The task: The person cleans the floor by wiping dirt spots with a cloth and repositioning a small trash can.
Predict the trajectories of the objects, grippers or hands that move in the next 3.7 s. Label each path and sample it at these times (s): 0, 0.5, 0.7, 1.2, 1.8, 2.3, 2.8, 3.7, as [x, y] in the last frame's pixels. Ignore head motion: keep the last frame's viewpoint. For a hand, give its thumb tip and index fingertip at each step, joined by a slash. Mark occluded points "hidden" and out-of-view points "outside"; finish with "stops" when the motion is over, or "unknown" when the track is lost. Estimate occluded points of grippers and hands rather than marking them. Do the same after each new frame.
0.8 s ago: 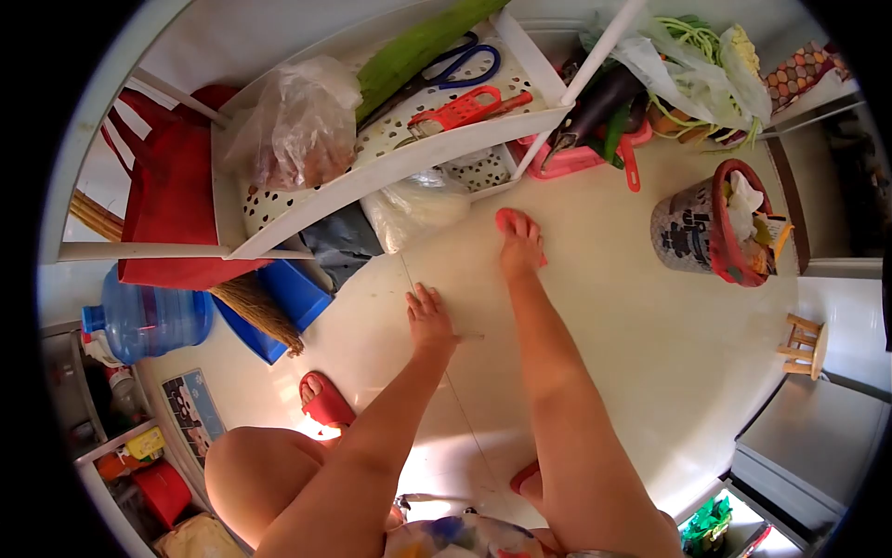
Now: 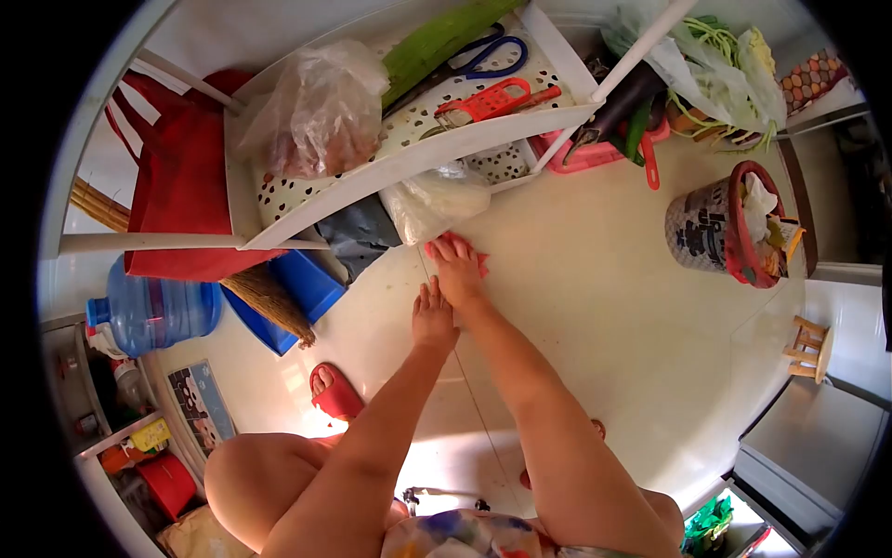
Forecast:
pink cleaning cloth: [459, 255] [466, 258] [444, 256] [399, 267] [407, 268] [404, 295] [405, 309] [403, 301]
left hand: [452, 328]/[445, 285] [406, 340]/[391, 307] [396, 350]/[375, 319] [389, 351]/[371, 318] [373, 352]/[363, 314] stops
right hand: [445, 260]/[435, 241] [449, 269]/[447, 242] [417, 263]/[422, 237] [383, 283]/[372, 265] [400, 291]/[384, 274] [401, 314]/[381, 299] [396, 328]/[382, 310] [388, 315]/[380, 293]

